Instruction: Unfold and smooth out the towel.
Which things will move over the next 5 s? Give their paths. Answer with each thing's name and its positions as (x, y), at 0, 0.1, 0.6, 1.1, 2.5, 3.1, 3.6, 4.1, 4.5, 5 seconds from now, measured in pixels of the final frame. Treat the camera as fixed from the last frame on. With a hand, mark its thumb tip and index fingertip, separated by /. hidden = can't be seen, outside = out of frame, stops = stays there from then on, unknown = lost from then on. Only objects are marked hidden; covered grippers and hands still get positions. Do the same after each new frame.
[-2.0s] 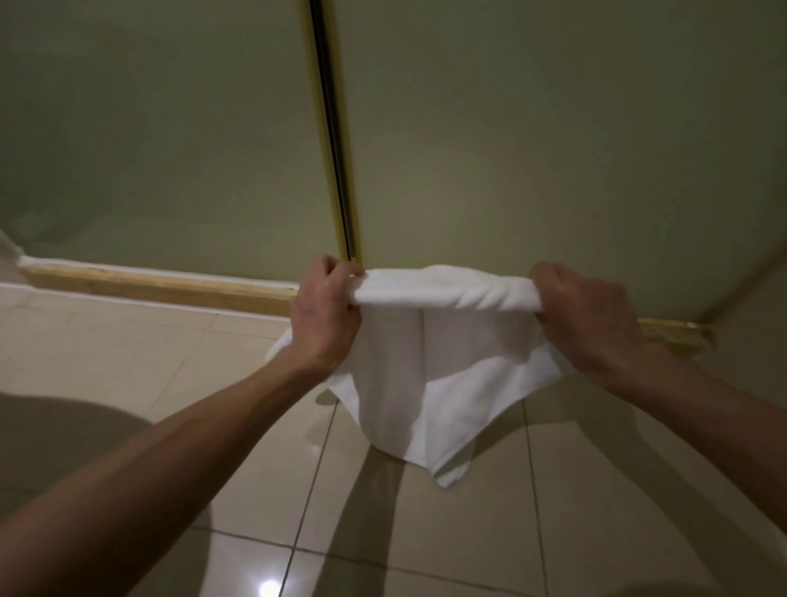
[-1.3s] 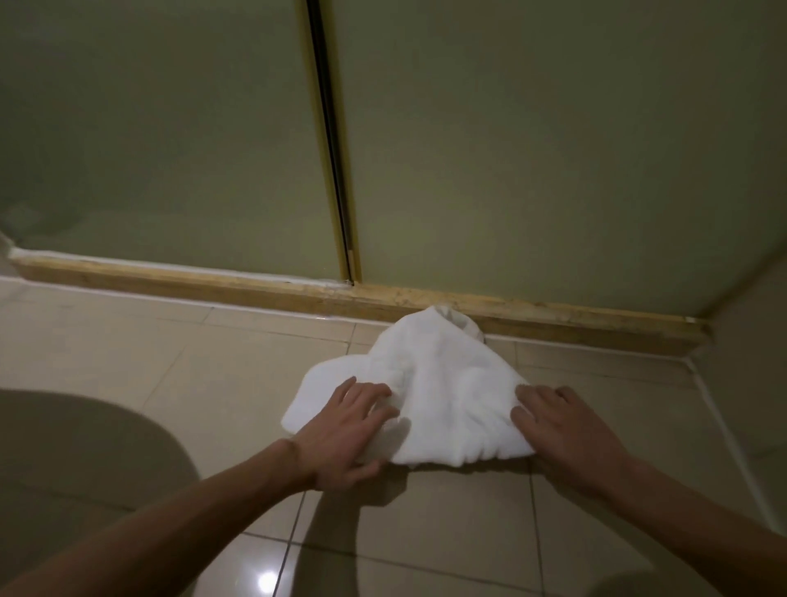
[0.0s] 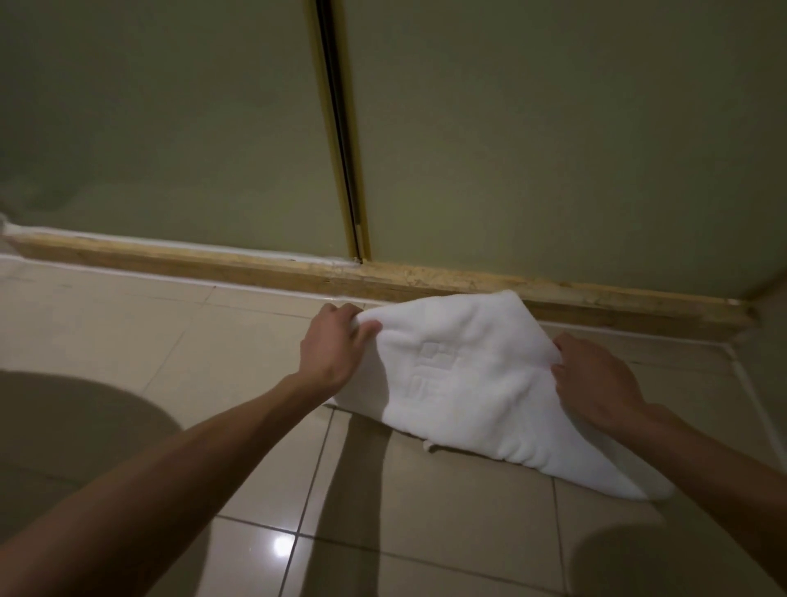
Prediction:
white towel: (473, 388) (481, 390) (525, 416) (521, 425) (507, 373) (497, 400) (486, 401) (500, 421) (512, 434) (502, 437)
left hand: (374, 316)/(361, 317) (384, 320)/(371, 317) (504, 449)/(491, 441) (441, 418)/(446, 394) (307, 338)/(304, 343) (421, 359)/(422, 315) (438, 338)/(445, 316) (432, 339)/(436, 315) (486, 381)/(488, 330) (488, 388)/(493, 346)
right hand: (559, 364)/(556, 357) (546, 358)/(547, 339) (429, 361)/(451, 351) (480, 386)/(483, 383) (667, 322)/(660, 312) (601, 276)/(599, 258) (549, 328)/(544, 334) (659, 391)/(663, 388) (627, 410)/(631, 383) (602, 377)/(587, 370)

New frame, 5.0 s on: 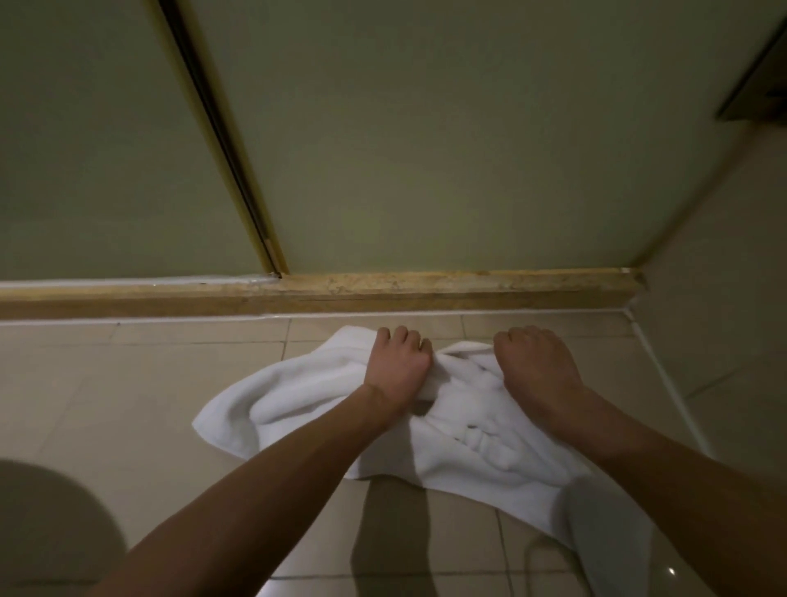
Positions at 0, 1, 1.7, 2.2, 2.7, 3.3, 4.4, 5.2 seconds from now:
white towel: (437, 431) (433, 431) (431, 434) (444, 427) (447, 433) (450, 437) (449, 449) (418, 430)
left hand: (419, 385)/(420, 342) (425, 384)/(410, 344) (432, 363)/(427, 350) (395, 329)/(397, 328) (442, 385)/(442, 339) (439, 380)/(431, 336) (448, 409)/(448, 356) (383, 382)/(372, 352)
right hand: (517, 358)/(504, 353) (588, 375)/(587, 363) (529, 357)/(520, 355) (651, 357)/(649, 359) (504, 356)/(504, 321) (524, 417)/(543, 371) (497, 416)/(509, 375) (492, 371)/(495, 346)

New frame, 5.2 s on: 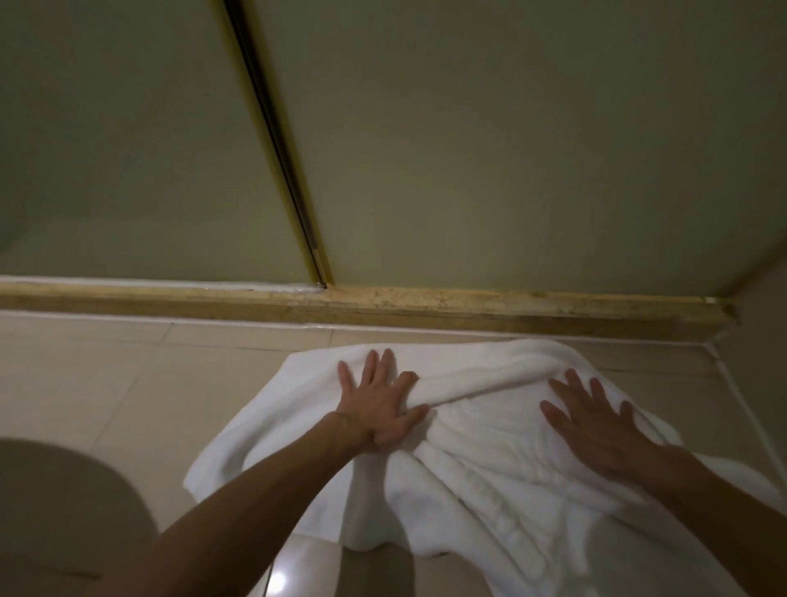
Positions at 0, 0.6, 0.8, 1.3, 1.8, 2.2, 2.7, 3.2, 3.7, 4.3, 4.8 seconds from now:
white towel: (461, 462) (444, 492) (438, 502) (404, 505) (393, 498) (391, 506) (387, 499) (394, 488) (385, 454) (398, 448) (399, 465)
left hand: (427, 406)/(415, 371) (398, 452)/(376, 413) (390, 460)/(369, 421) (320, 415)/(316, 397) (309, 436)/(296, 427) (303, 418)/(295, 429) (283, 399)/(290, 383) (260, 388)/(271, 387) (265, 389)/(281, 370) (309, 430)/(289, 385) (284, 482)/(256, 432)
right hand: (547, 404)/(551, 376) (483, 411)/(486, 376) (475, 418)/(478, 384) (372, 406)/(369, 382) (354, 429)/(349, 417) (360, 429)/(354, 432) (316, 412)/(340, 417) (336, 407)/(336, 383) (345, 363)/(335, 345) (313, 407)/(331, 351) (294, 442)/(301, 391)

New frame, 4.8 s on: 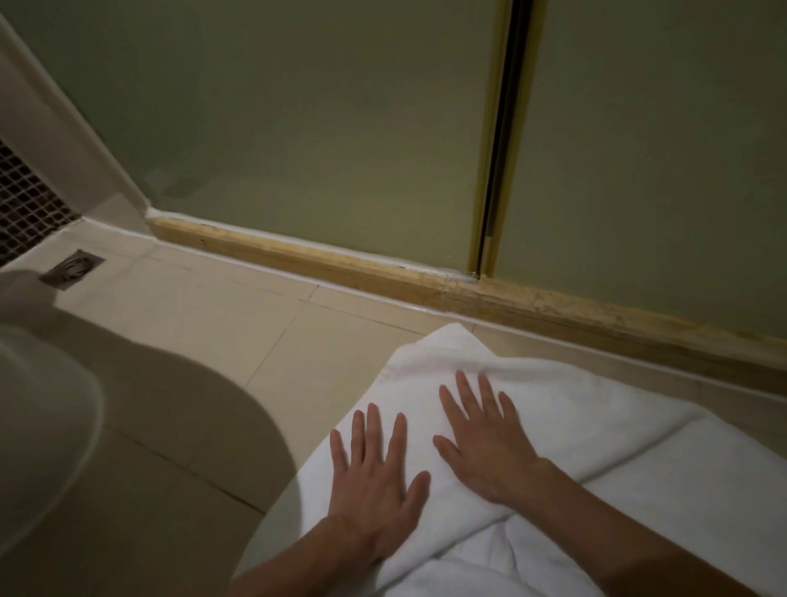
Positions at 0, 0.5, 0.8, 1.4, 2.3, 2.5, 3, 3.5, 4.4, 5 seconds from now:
white towel: (553, 492) (557, 507) (571, 520) (562, 497) (600, 544) (619, 566) (583, 554) (617, 595) outside outside
left hand: (424, 471)/(398, 412) (461, 397)/(442, 346) (485, 386)/(480, 347) (461, 372)/(448, 331) (419, 517)/(413, 451) (384, 549)/(378, 478) outside/(326, 550) outside/(429, 515) outside/(655, 584) outside
right hand: (433, 432)/(442, 381) (482, 417)/(490, 365) (485, 441)/(499, 388) (473, 420)/(478, 368) (420, 574)/(426, 497) outside/(405, 521) outside outside outside outside

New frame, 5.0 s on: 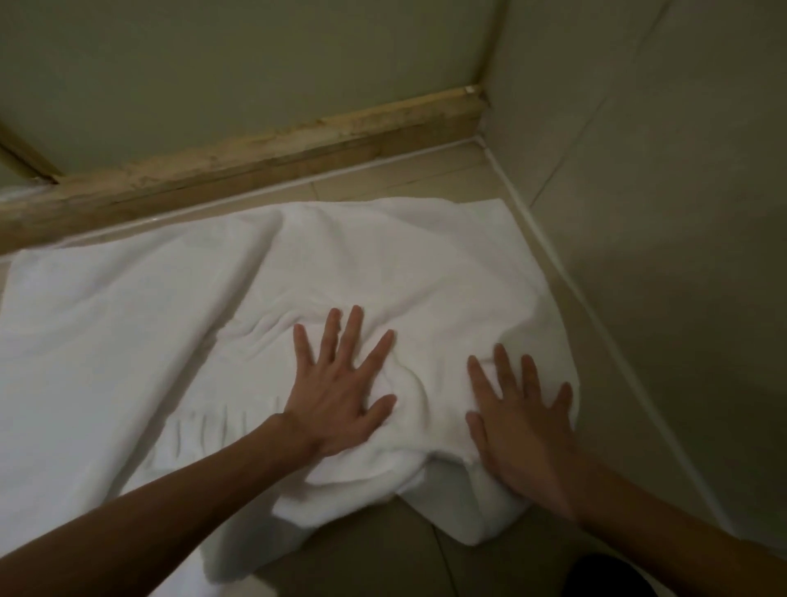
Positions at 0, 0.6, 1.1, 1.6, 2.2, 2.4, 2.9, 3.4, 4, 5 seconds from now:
white towel: (283, 375) (301, 368) (314, 355) (329, 338) (339, 306) (340, 310) (333, 319) (332, 322) (319, 321) (327, 302)
left hand: (395, 393)/(386, 328) (455, 391)/(454, 325) (478, 365)/(470, 297) (449, 278)/(440, 224) (451, 253)/(440, 205) (444, 244)/(436, 197) (369, 261)/(346, 212) (333, 258)/(303, 212) (276, 253)/(241, 209) (441, 215)/(434, 171)
right hand: (467, 409)/(474, 353) (469, 426)/(475, 348) (483, 379)/(484, 329) (457, 282)/(476, 240) (458, 247)/(478, 213) (460, 239)/(473, 207) (422, 251)/(443, 213) (422, 235)/(440, 202) (379, 231)/(398, 196) (448, 192)/(460, 166)

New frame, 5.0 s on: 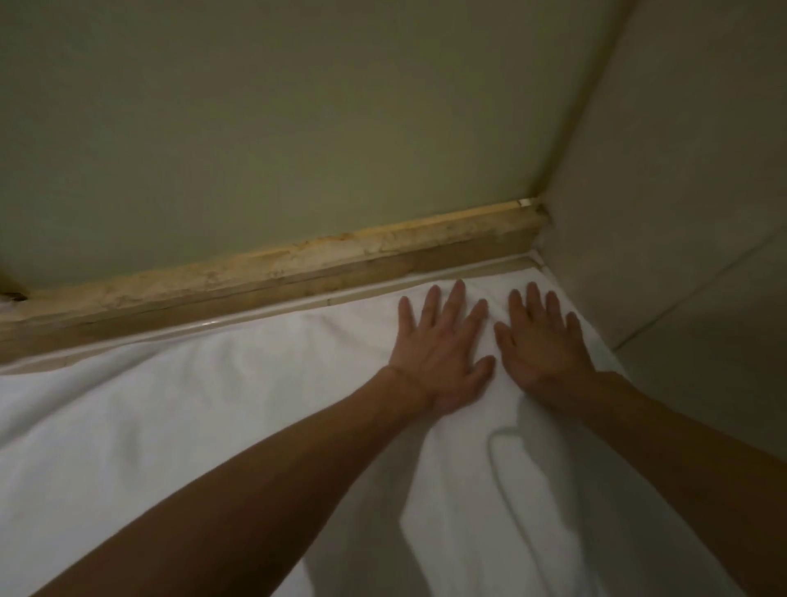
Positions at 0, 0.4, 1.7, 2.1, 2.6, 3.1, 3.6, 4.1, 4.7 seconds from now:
white towel: (332, 462) (339, 451) (300, 491) (289, 540) (303, 535) (317, 542) (331, 540) outside outside
left hand: (492, 356)/(482, 297) (488, 343)/(478, 288) (507, 427)/(495, 364) outside/(529, 514) outside/(549, 557) outside outside outside outside
right hand: (499, 322)/(514, 288) (494, 306)/(516, 271) (501, 393)/(524, 352) (550, 545)/(578, 476) outside/(641, 581) outside outside outside outside

